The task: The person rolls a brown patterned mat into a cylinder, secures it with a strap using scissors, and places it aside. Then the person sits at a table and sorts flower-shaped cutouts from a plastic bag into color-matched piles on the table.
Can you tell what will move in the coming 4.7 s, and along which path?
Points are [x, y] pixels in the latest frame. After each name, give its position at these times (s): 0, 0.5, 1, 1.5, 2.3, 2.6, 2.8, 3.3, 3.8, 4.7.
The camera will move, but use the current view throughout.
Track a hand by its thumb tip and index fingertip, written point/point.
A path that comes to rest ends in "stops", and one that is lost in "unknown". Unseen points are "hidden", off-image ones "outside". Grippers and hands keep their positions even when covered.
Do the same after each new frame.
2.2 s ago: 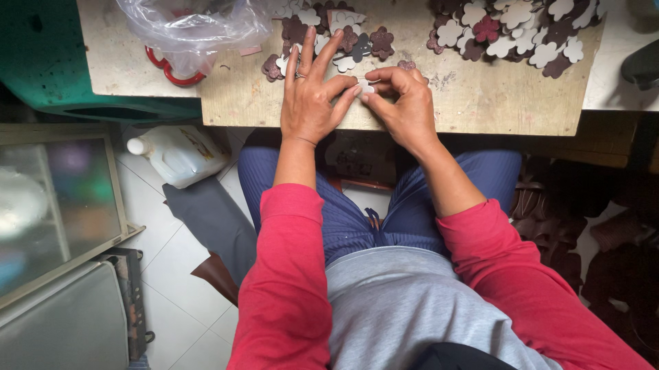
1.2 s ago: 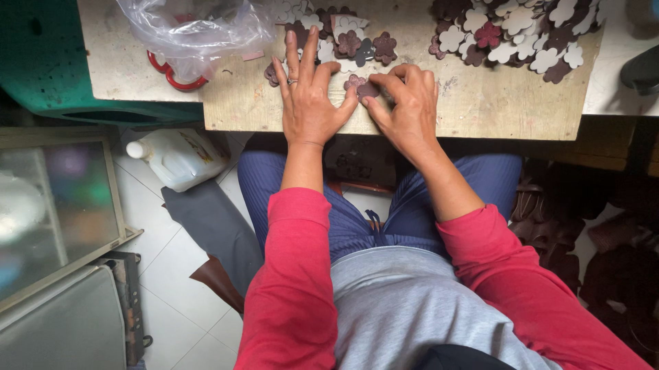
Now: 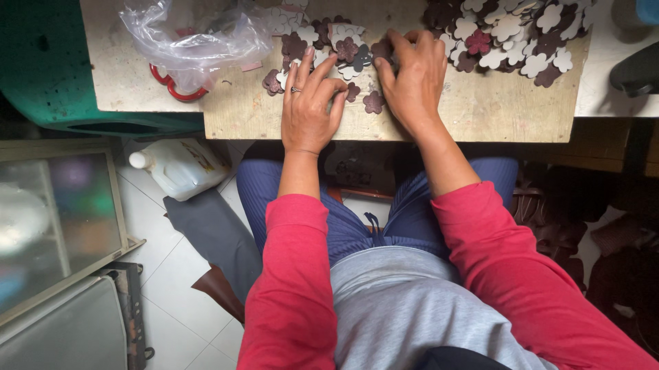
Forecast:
textured mauve flower cutout: [351, 91] [338, 87] [335, 83] [332, 80] [286, 70] [277, 77] [262, 89] [252, 88] [247, 94] [247, 94]
dark brown flower cutout: [382, 50] [370, 91] [369, 91] [364, 85] hidden hidden hidden hidden hidden hidden
maroon flower cutout: [347, 48] [347, 48] [347, 48] [347, 48] [345, 45] [350, 51] [351, 58] [391, 88] [387, 114] [342, 96]
left hand: [343, 91]/[340, 92] [332, 84]/[333, 76] [329, 85]/[329, 75] [320, 79]/[314, 59] [279, 74]/[270, 60] [268, 78]/[262, 65] [270, 81]/[256, 69] [253, 90]/[239, 68] [388, 110]/[380, 109] [345, 100]/[343, 86]
right hand: [381, 60]/[389, 40] [383, 79]/[384, 73] [377, 88]/[380, 72] [364, 88]/[370, 81] [351, 53]/[358, 32] [351, 60]/[357, 40] [365, 62]/[365, 57] [401, 90]/[396, 74] [390, 121]/[395, 91] [397, 100]/[402, 81]

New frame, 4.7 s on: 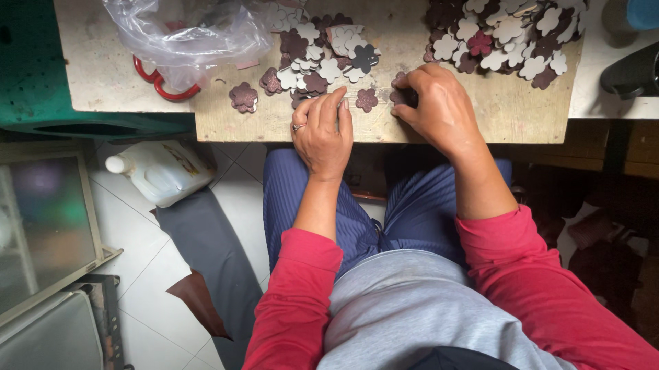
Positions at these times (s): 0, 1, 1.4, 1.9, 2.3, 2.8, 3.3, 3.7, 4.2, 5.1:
black flower cutout: [364, 58] [364, 58] [363, 55] [388, 57] [380, 51] stops
maroon flower cutout: [345, 101] [378, 114] [347, 101] [345, 99] [349, 99] [348, 103] [348, 106] [347, 103] [348, 103] [324, 101]
left hand: [344, 104]/[343, 89] [380, 117]/[374, 106] [347, 104]/[343, 97] [350, 102]/[342, 90] [351, 102]/[345, 97] [341, 101]/[333, 77] [343, 105]/[316, 83] [343, 107]/[308, 82] [342, 107]/[317, 80] [326, 105]/[316, 99]
right hand: [397, 104]/[402, 85] [391, 109]/[387, 108] [366, 65]/[371, 42] [381, 64]/[387, 48] [381, 59]/[388, 33] [359, 99]/[357, 98] [359, 105]/[355, 105] [359, 102]/[355, 102] [361, 99]/[355, 101] [372, 73]/[372, 67]

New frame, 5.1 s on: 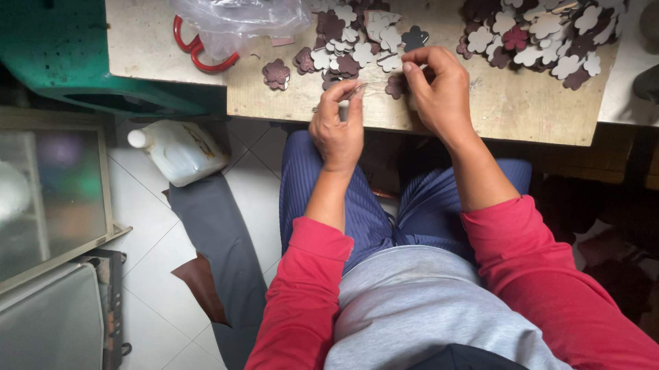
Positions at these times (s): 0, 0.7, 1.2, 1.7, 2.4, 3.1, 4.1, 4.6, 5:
clear plastic bag: [239, 21] [239, 21] [239, 21] [239, 21] [239, 21] [239, 21] outside [231, 7] [231, 7]
maroon flower cutout: [356, 89] [290, 82] [296, 79] stops
left hand: [357, 93]/[349, 86] [294, 80]/[266, 58] [278, 75]/[254, 57] [335, 70]/[322, 50] [344, 71]/[337, 54] [329, 77]/[325, 75] [264, 48]/[225, 34] [250, 67]/[223, 61] [244, 67]/[220, 60]
right hand: [406, 66]/[407, 59] [398, 34]/[395, 24] [350, 46]/[348, 32] [384, 69]/[395, 52] [380, 61]/[381, 51] [392, 55]/[393, 39] [407, 44]/[416, 27] [403, 57]/[409, 34] [436, 33]/[418, 30]

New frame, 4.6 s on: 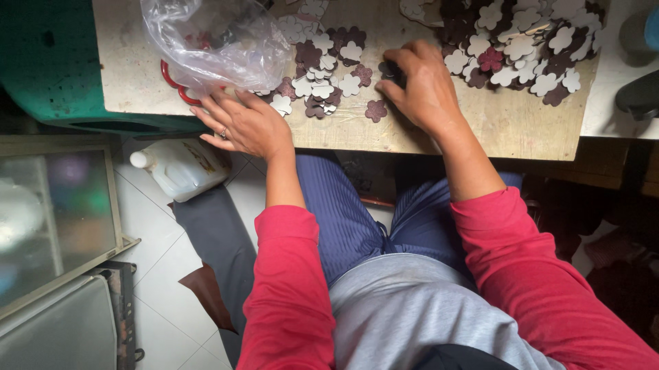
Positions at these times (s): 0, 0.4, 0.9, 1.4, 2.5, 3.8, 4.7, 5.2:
clear plastic bag: [216, 43] [215, 44] [218, 45] [217, 49] [222, 53] [225, 57] [212, 46] [200, 36]
black flower cutout: [390, 71] [402, 65] [382, 76] [382, 72] [374, 99] [364, 111] hidden hidden
right hand: [385, 79]/[390, 58] [416, 56]/[400, 52] [382, 75]/[377, 76] [413, 59]/[366, 57] [388, 110]/[357, 76] [366, 121]/[361, 119] [256, 82]/[253, 36] unknown

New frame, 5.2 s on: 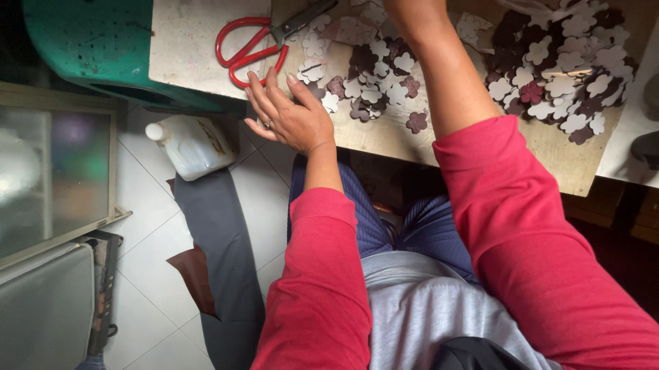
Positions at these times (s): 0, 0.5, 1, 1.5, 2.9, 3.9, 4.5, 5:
clear plastic bag: [268, 20] [256, 8] outside outside hidden hidden hidden hidden
grey flower cutout: hidden hidden hidden hidden [384, 100] [378, 106] [424, 93] [420, 85]
white flower cutout: [404, 63] [404, 63] [404, 63] [415, 72] hidden hidden hidden hidden
left hand: [293, 77]/[270, 69] [308, 71]/[265, 67] [305, 71]/[261, 67] [306, 72]/[260, 67] [278, 87]/[279, 78] [283, 84]/[284, 75] [283, 85]/[285, 75] [280, 89]/[283, 76]

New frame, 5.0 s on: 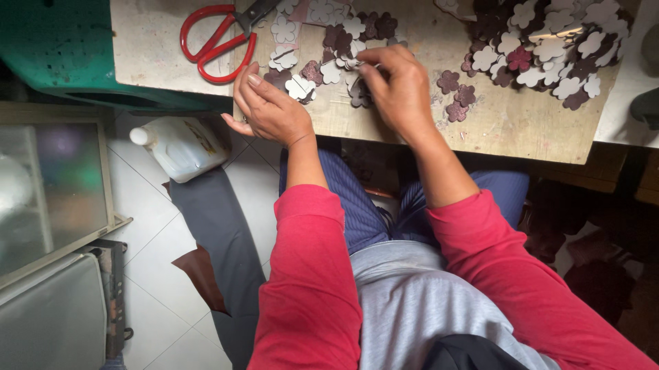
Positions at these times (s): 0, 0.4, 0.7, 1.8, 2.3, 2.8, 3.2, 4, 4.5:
brown flower cutout with white back: [331, 72] [331, 72] [331, 72] [331, 72] [327, 70] [346, 64] [369, 82] [356, 104] hidden
white flower cutout: [353, 64] [382, 81] [386, 79] [377, 77] [393, 74] stops
left hand: [253, 76]/[257, 63] [252, 74]/[256, 63] [253, 75]/[257, 64] [254, 73]/[258, 64] [265, 65]/[267, 65] [269, 63]/[269, 65] [269, 64]/[269, 66] [266, 66]/[267, 69] [262, 71]/[265, 67]
right hand: [362, 66]/[360, 55] [378, 85]/[390, 78] [389, 83]/[387, 69] [372, 98]/[374, 74] [320, 77]/[319, 54] [356, 61]/[355, 67] [381, 100]/[381, 92] [381, 106]/[381, 100] [330, 84]/[329, 74]

